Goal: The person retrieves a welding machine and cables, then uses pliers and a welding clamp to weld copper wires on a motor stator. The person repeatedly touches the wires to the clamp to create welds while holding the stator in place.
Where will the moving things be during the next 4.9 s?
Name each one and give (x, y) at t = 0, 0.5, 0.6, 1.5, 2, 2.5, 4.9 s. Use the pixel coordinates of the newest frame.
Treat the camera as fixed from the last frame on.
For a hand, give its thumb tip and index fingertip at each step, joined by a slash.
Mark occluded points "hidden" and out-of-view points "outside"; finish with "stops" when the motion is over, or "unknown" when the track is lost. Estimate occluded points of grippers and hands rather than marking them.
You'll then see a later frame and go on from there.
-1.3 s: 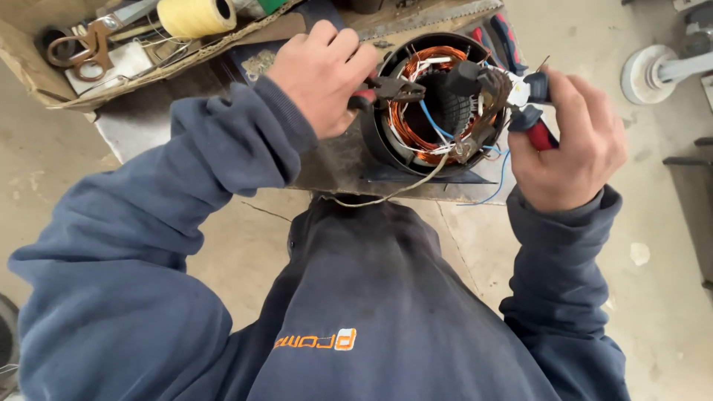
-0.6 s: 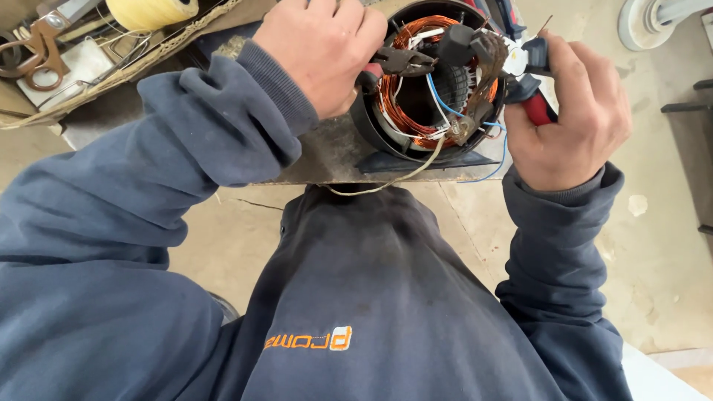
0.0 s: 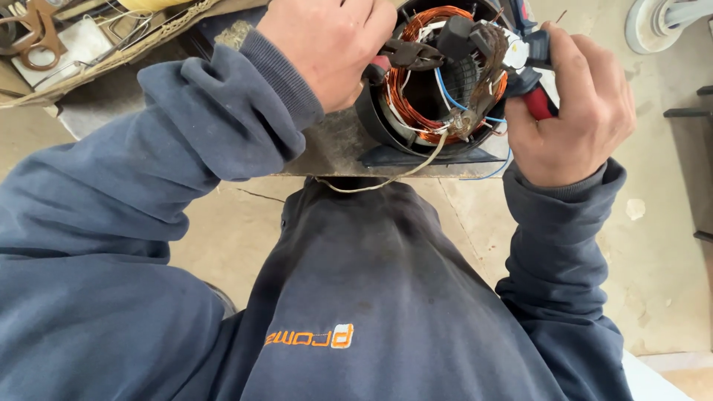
left hand: (363, 51)/(372, 2) (373, 51)/(374, 9) (371, 51)/(373, 11) (384, 49)/(373, 16) (383, 45)/(373, 15) (376, 47)/(377, 16) (368, 46)/(372, 18)
right hand: (535, 109)/(549, 41) (539, 107)/(554, 42) (539, 110)/(553, 41) (534, 101)/(550, 40) (540, 107)/(555, 44) (537, 104)/(550, 39) (528, 94)/(547, 38)

